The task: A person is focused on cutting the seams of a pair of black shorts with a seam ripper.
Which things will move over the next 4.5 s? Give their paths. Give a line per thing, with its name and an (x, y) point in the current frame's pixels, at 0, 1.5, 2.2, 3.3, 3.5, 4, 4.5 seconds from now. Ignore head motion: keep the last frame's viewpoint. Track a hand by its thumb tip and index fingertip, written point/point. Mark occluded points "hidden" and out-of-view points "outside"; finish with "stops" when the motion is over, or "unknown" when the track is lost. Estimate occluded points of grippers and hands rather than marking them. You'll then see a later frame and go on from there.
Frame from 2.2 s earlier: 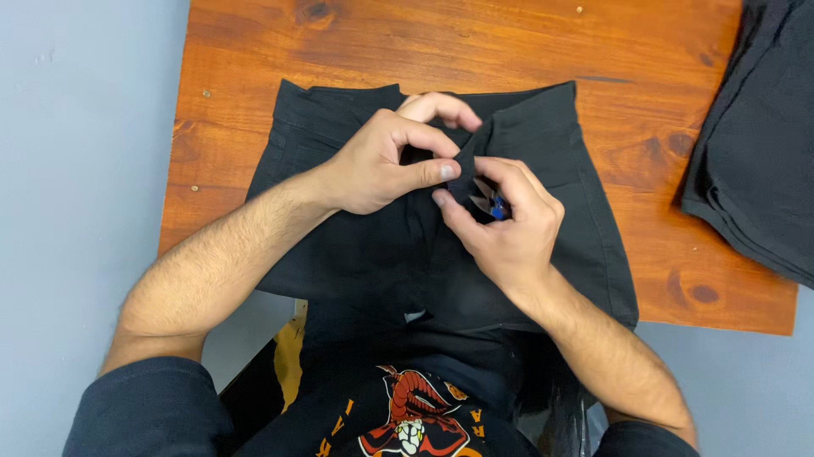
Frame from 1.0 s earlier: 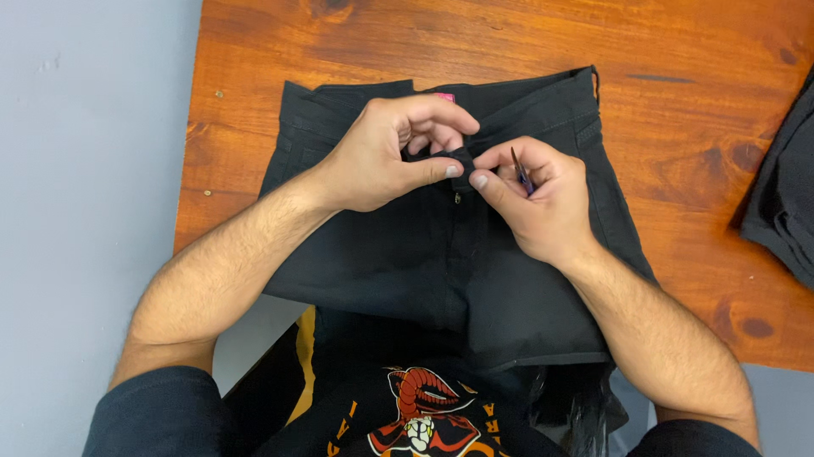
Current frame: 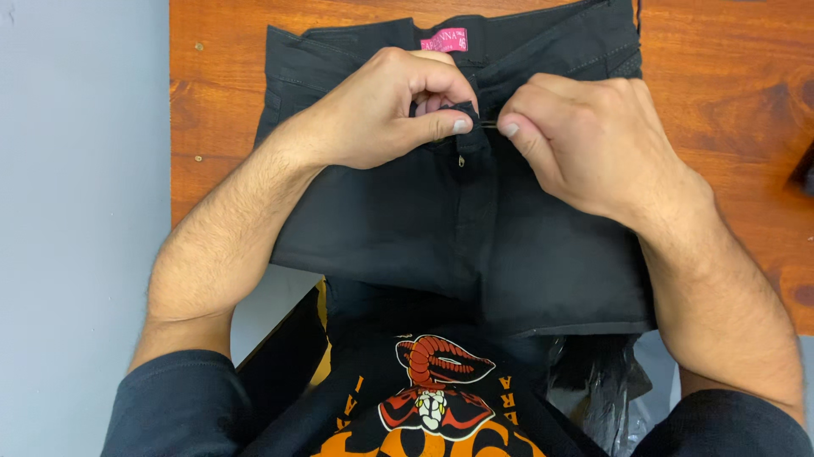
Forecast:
left hand: (472, 125)/(472, 125) (469, 136)/(474, 135) (470, 138)/(469, 144) (472, 140)/(472, 144) (472, 140)/(470, 142) (472, 136)/(475, 140) (473, 133)/(477, 140)
right hand: (514, 114)/(518, 127) (490, 121)/(522, 138) (484, 129)/(515, 149) (496, 130)/(520, 151) (494, 131)/(520, 150) (487, 127)/(520, 147) (495, 130)/(517, 145)

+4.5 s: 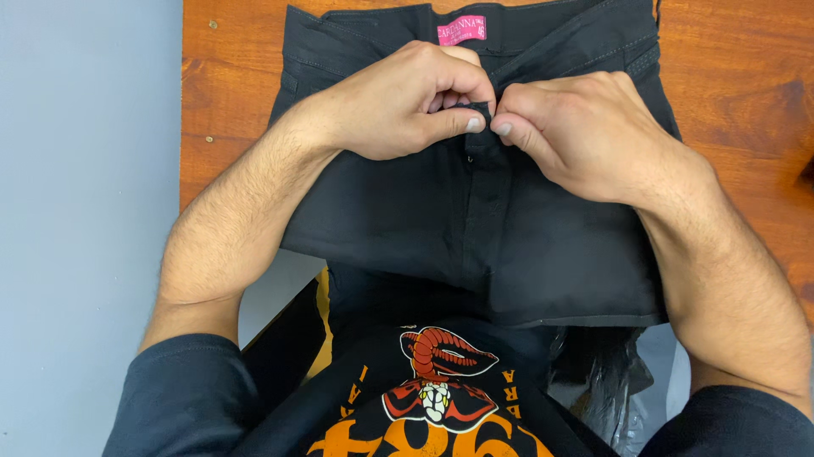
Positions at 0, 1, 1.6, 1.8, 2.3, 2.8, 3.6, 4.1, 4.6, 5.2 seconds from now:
black shorts: (471, 173) (471, 169) (467, 177) (464, 174) (466, 171) (468, 135) (454, 154) (454, 153) (448, 173) (456, 173)
blue-handled thread snips: hidden (497, 123) (580, 82) (557, 113) (517, 132) (518, 175) (481, 268) (475, 260) (457, 260) (462, 262)
left hand: (482, 123)/(486, 129) (483, 122)/(484, 126) (481, 98)/(440, 95) (475, 94)/(471, 97) (434, 145)/(437, 147) (447, 201)/(454, 197) (454, 234)/(457, 229) (448, 232)/(450, 230) (442, 248)/(445, 249) (448, 255)/(453, 256)
right hand: (503, 121)/(524, 136) (512, 120)/(531, 131) (552, 87)/(542, 76) (498, 141)/(528, 111) (488, 148)/(513, 140) (489, 185)/(503, 182) (493, 258)/(451, 278) (484, 252)/(451, 272) (465, 262)/(440, 288) (466, 264)/(458, 303)

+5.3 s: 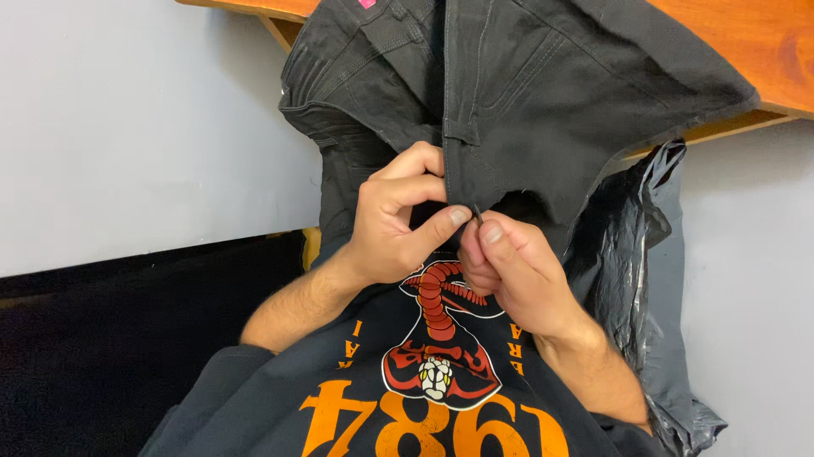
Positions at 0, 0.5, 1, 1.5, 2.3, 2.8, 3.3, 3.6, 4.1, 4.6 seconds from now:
black shorts: (486, 108) (496, 175) (478, 115) (495, 100) (485, 96) stops
blue-handled thread snips: (480, 217) outside hidden outside outside outside outside outside outside outside
left hand: (460, 206)/(466, 207) outside/(513, 8) unknown
right hand: (484, 226)/(468, 268) (712, 83)/(786, 5) unknown

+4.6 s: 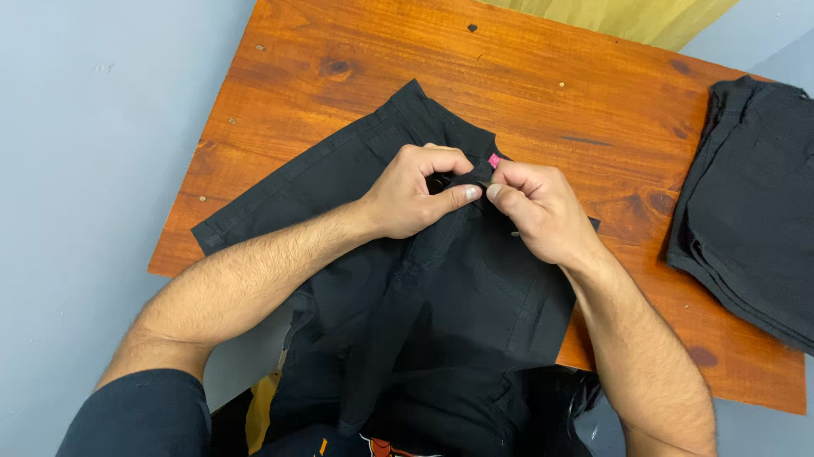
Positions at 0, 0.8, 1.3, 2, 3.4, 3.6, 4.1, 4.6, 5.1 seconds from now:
blue-handled thread snips: (486, 187) (484, 184) (492, 184) hidden (535, 169) (544, 187) (516, 182) (507, 180) (503, 185)
left hand: (481, 189)/(480, 193) (481, 186)/(482, 191) (484, 186)/(487, 193) (483, 185)/(484, 189) (482, 190)/(480, 194) (474, 166)/(451, 193) (470, 159)/(436, 194) (469, 157)/(429, 194) (476, 167)/(431, 199)
right hand: (492, 191)/(499, 214) (491, 191)/(503, 215) (499, 177)/(501, 215) (489, 178)/(507, 214) (497, 167)/(503, 172) (508, 168)/(509, 158) (508, 187)/(521, 183) (506, 177)/(526, 187) (496, 194)/(525, 186)

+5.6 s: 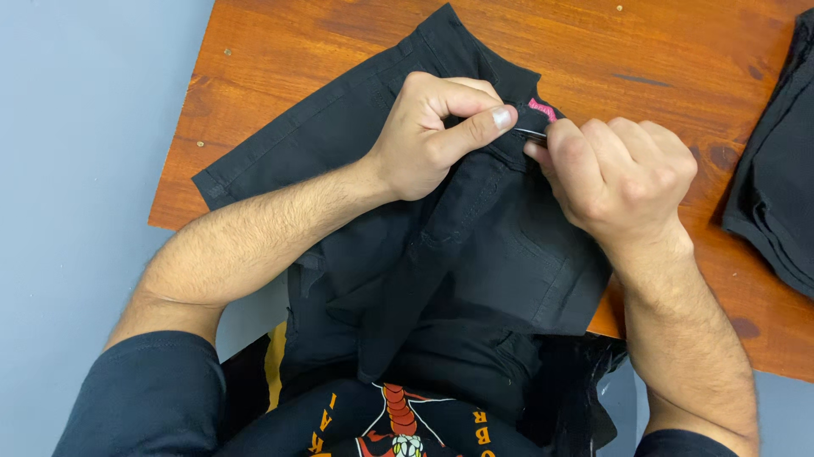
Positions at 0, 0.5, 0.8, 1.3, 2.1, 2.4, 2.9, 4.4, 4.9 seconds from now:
blue-handled thread snips: (538, 135) (537, 136) (536, 138) (529, 141) (533, 144) (526, 143) (531, 146) (559, 171) (560, 168)
left hand: (513, 112)/(467, 153) (514, 111)/(467, 152) (511, 115)/(470, 153) (513, 120)/(475, 159) (510, 121)/(481, 161) (511, 123)/(484, 161) (515, 122)/(479, 161) (516, 137)/(503, 165) (518, 137)/(505, 163)
right hand: (532, 149)/(566, 137) (534, 144)/(562, 140) (529, 147)/(560, 128) (528, 151)/(559, 148) (532, 145)/(565, 152) (527, 146)/(558, 147) (531, 147)/(568, 163) (535, 164)/(548, 188) (541, 169)/(554, 190)

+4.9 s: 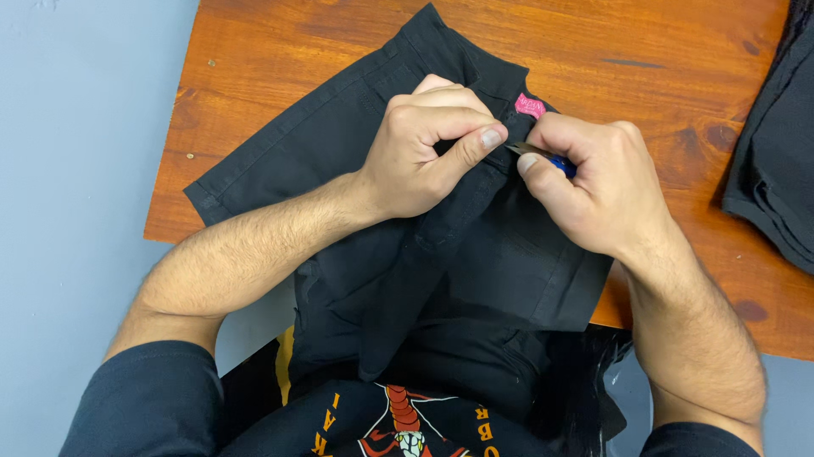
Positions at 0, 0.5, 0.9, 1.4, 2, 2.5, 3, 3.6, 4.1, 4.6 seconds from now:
black shorts: (427, 216) (431, 216) (431, 216) (427, 209) (428, 212) (429, 212) (431, 213) (434, 213) (436, 214) (417, 187)
blue-handled thread snips: (549, 159) (548, 159) (527, 147) (538, 142) (534, 138) (532, 142) (544, 148) (588, 140) (591, 138) (682, 94)
left hand: (500, 130)/(492, 157) (504, 137)/(496, 164) (503, 130)/(489, 164) (498, 122)/(496, 142) (501, 114)/(495, 147) (506, 118)/(473, 160) (509, 123)/(486, 153) (496, 133)/(505, 138) (499, 124)/(501, 77) outside/(406, 52)
right hand: (530, 161)/(545, 181) (531, 163)/(549, 184) (529, 154)/(547, 182) (530, 145)/(559, 145) (524, 141)/(568, 155) (526, 148)/(567, 157) (537, 156)/(572, 148) (526, 152)/(554, 159) (529, 144)/(558, 151) (611, 75)/(651, 109)

